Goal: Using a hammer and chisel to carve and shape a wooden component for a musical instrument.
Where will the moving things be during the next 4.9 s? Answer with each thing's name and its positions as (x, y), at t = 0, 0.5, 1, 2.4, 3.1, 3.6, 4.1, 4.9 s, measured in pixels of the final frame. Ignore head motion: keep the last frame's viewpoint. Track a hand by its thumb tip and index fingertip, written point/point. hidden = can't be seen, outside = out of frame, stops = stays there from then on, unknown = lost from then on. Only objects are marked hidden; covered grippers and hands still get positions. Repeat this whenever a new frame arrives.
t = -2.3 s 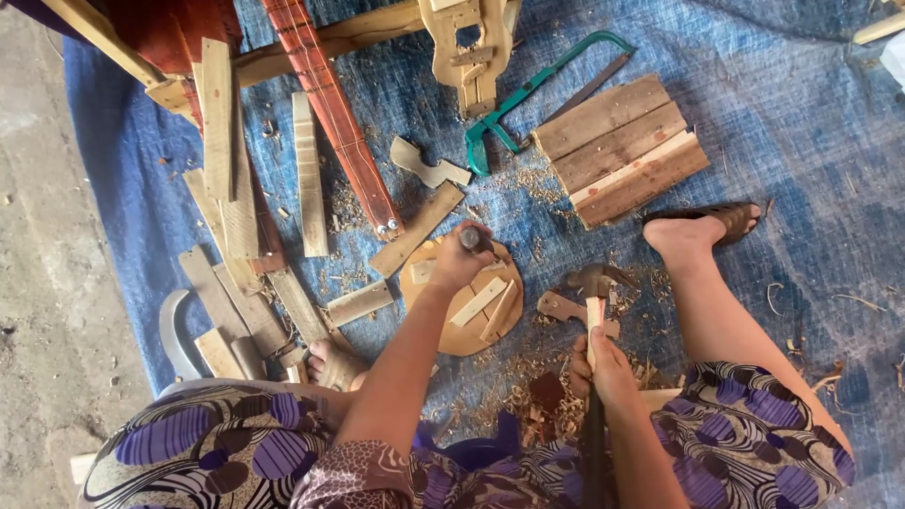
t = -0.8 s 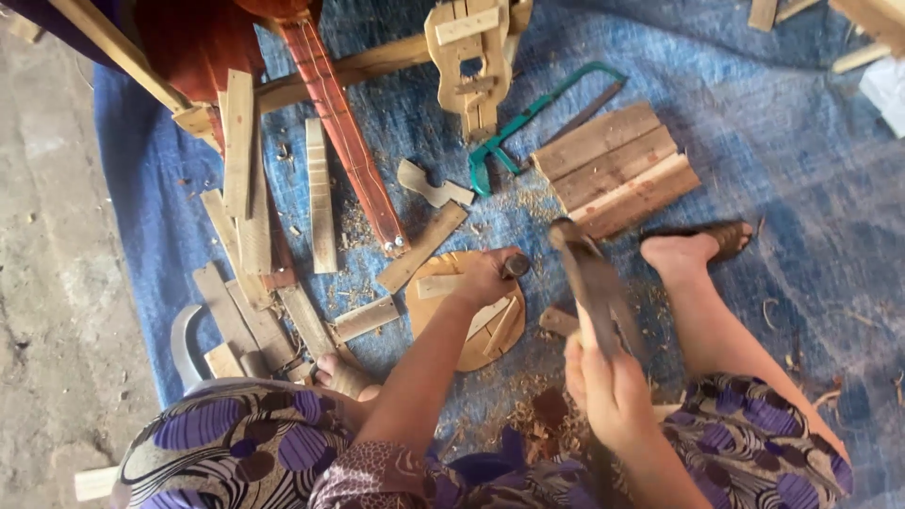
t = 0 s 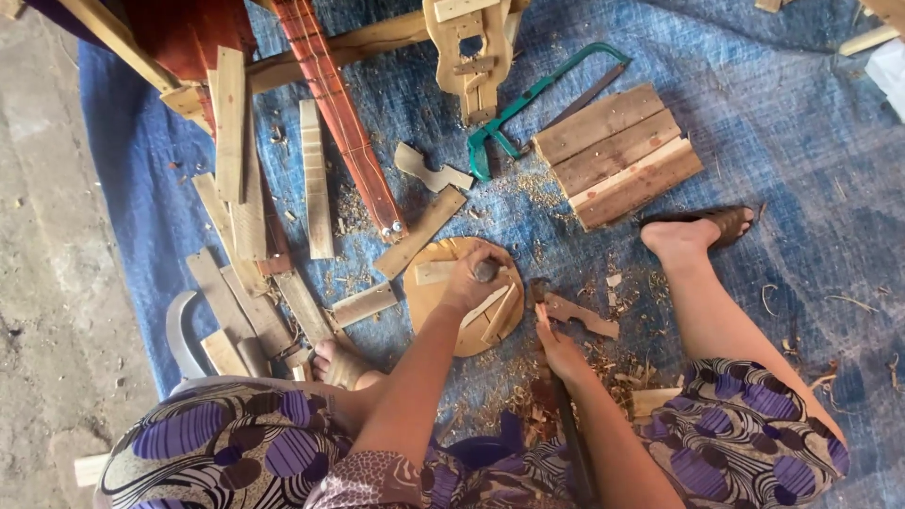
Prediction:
claw hammer: (552, 353) (548, 361) (545, 362) (547, 359) (647, 333) (619, 334) (579, 327) (552, 354)
dark-handled chisel: (485, 271) (459, 264) (485, 243) (490, 242) (510, 248) (516, 249) (511, 256) (503, 270)
left hand: (513, 279)/(511, 264) (475, 275)/(468, 258) (506, 251)/(490, 247) (519, 249)/(496, 247) (525, 253)/(506, 243) (527, 256)/(507, 236) (533, 261)/(517, 235) (519, 272)/(515, 254)
right hand: (538, 323)/(531, 350) (531, 325)/(529, 351) (534, 326)/(529, 351) (537, 323)/(531, 349) (653, 352)/(604, 364) (603, 348)/(596, 268) (583, 304)/(558, 327) (549, 314)/(530, 341)

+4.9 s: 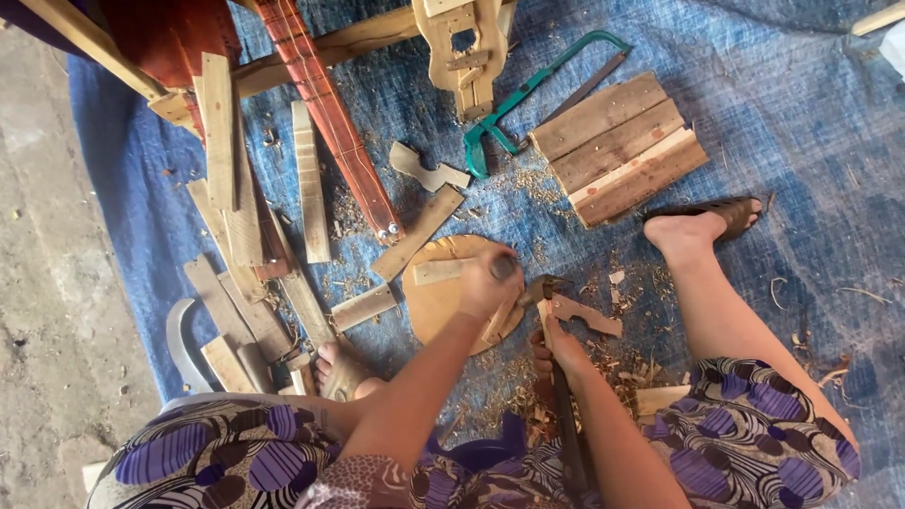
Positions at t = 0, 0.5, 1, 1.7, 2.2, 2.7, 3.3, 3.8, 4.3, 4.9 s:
claw hammer: (554, 353) (552, 353) (553, 352) (551, 326) (539, 331) (552, 346) stops
dark-handled chisel: (502, 269) (471, 234) (485, 235) (499, 244) (496, 253) (465, 248) (448, 244) (501, 237) stops
left hand: (519, 271)/(514, 253) (486, 245)/(479, 225) (494, 254)/(500, 231) (512, 265)/(510, 243) (511, 271)/(510, 252) (480, 265)/(479, 237) (454, 247)/(440, 238) (524, 251)/(515, 225) (524, 253)/(509, 231) (526, 254)/(508, 229)

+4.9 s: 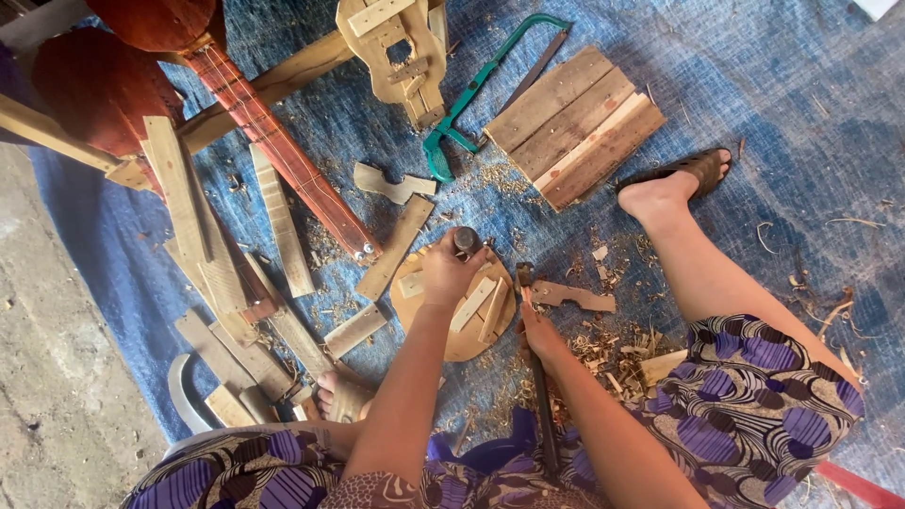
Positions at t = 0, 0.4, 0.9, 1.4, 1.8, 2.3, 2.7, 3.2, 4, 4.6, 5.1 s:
claw hammer: (533, 339) (532, 339) (571, 285) (549, 315) (531, 326) (553, 342) (541, 348) (537, 349) (632, 320) (585, 319) (545, 331)
dark-handled chisel: (467, 242) (468, 240) (478, 233) (484, 243) (482, 245) (511, 320) (463, 256) (461, 250) (500, 243) (503, 246) (496, 290)
left hand: (488, 254)/(466, 233) (490, 253)/(465, 233) (498, 250)/(475, 231) (491, 255)/(481, 238) (500, 258)/(480, 241) (526, 320)/(521, 320) (489, 257)/(466, 243) (481, 253)/(465, 244) (505, 254)/(502, 235) (513, 259)/(499, 246) (500, 293)/(494, 273)
right hand: (525, 303)/(518, 331) (525, 304)/(517, 332) (584, 286)/(535, 293) (545, 325)/(520, 336) (534, 315)/(506, 333) (529, 311)/(536, 333) (526, 317)/(519, 342) (523, 317)/(518, 342) (614, 335)/(580, 312) (574, 343)/(548, 324) (540, 297)/(522, 321)

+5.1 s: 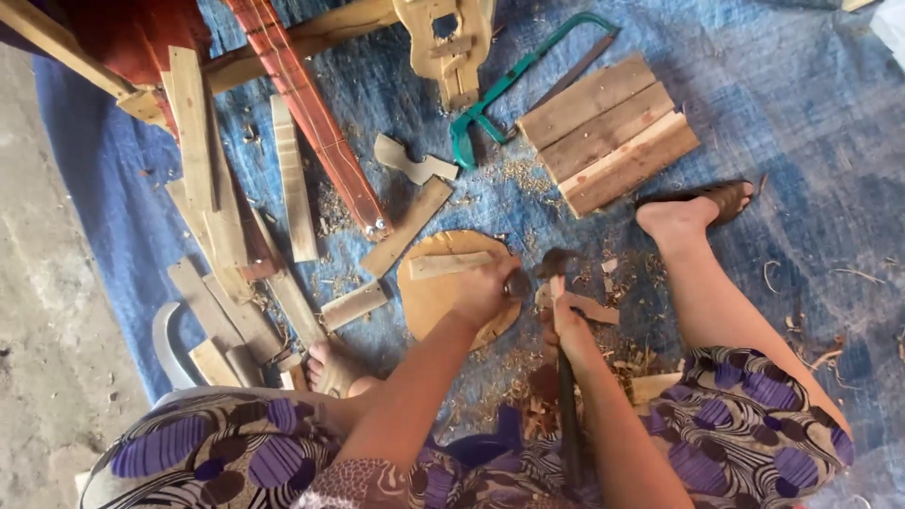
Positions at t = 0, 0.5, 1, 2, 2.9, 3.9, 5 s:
claw hammer: (561, 332) (554, 346) (552, 344) (639, 347) (656, 351) (564, 321) (595, 321)
dark-handled chisel: (516, 284) (532, 295) (507, 239) (517, 253) (511, 252) (519, 251) (494, 261)
left hand: (520, 287)/(517, 267) (527, 287)/(525, 271) (520, 252)/(506, 237) (523, 267)/(522, 248) (519, 264)/(516, 241) (538, 261)/(517, 251) (511, 266)/(503, 255)
right hand: (562, 298)/(540, 319) (551, 303)/(531, 332) (551, 304)/(532, 334) (652, 347)/(596, 354) (666, 340)/(619, 353) (560, 305)/(537, 321) (602, 296)/(571, 313)

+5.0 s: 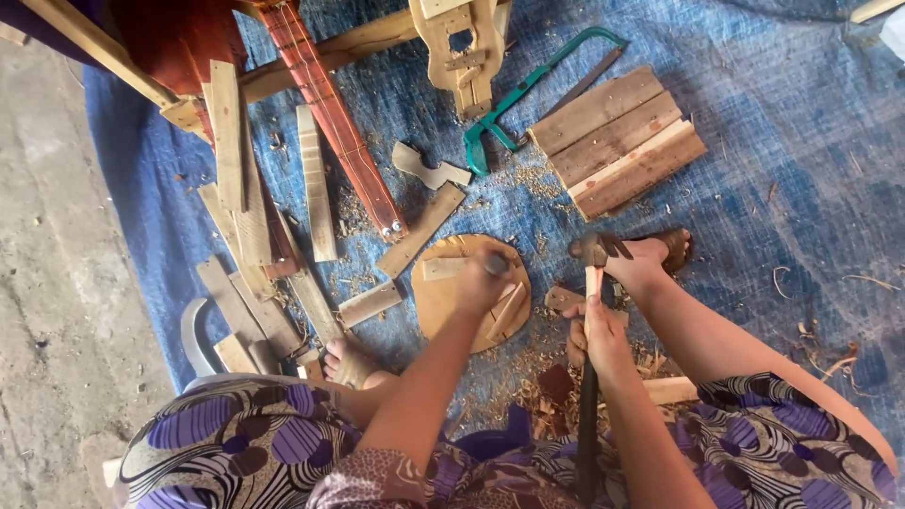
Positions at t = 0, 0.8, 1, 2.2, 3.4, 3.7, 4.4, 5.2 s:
claw hammer: (593, 322) (603, 310) (561, 310) (561, 336) (552, 340) stops
dark-handled chisel: (495, 264) (505, 256) (496, 252) (521, 310) (468, 235) (499, 236) (512, 235) (512, 236)
left hand: (511, 270)/(504, 259) (513, 276)/(511, 241) (509, 274)/(504, 256) (526, 307)/(531, 295) (489, 247)/(484, 231) (513, 257)/(506, 237) (513, 254)/(521, 231) (520, 259)/(524, 232)
right hand: (600, 298)/(569, 315) (605, 321)/(567, 316) (558, 316)/(539, 329) (544, 290)/(536, 320) (546, 303)/(529, 331) stops

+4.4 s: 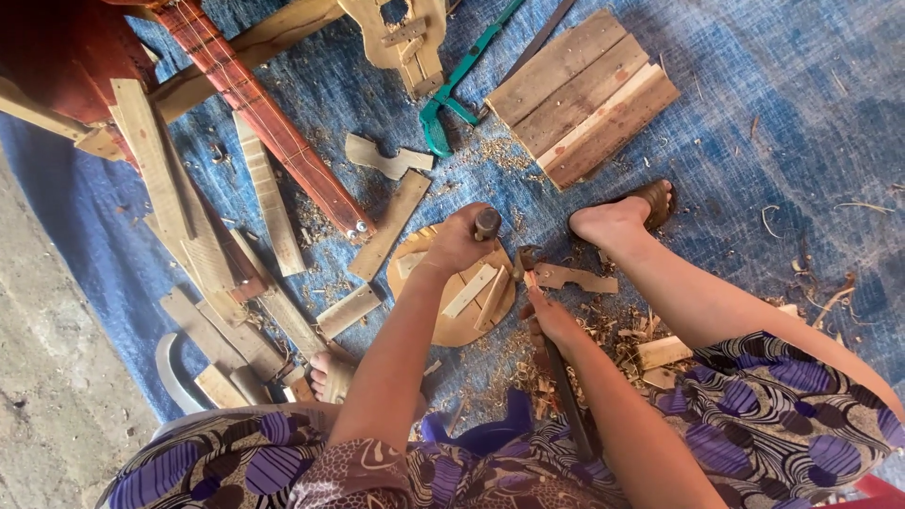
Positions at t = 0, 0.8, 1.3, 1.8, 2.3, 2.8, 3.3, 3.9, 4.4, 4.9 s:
claw hammer: (544, 325) (545, 327) (547, 327) (571, 309) (533, 320) (535, 329) stops
dark-handled chisel: (486, 225) (487, 225) (488, 227) (499, 234) (489, 241) (433, 250) (446, 234) (473, 236) (477, 236) (484, 237)
left hand: (491, 245)/(495, 219) (498, 249)/(498, 220) (495, 249)/(497, 222) (503, 250)/(506, 232) (506, 256)/(502, 240) (446, 260)/(440, 236) (468, 247)/(467, 227) (489, 253)/(492, 235) (493, 254)/(496, 236) (502, 255)/(504, 234)
right hand: (534, 288)/(522, 318) (533, 291)/(523, 322) (535, 289)/(524, 320) (575, 327)/(528, 315) (525, 305)/(505, 324) (525, 291)/(513, 326) stops

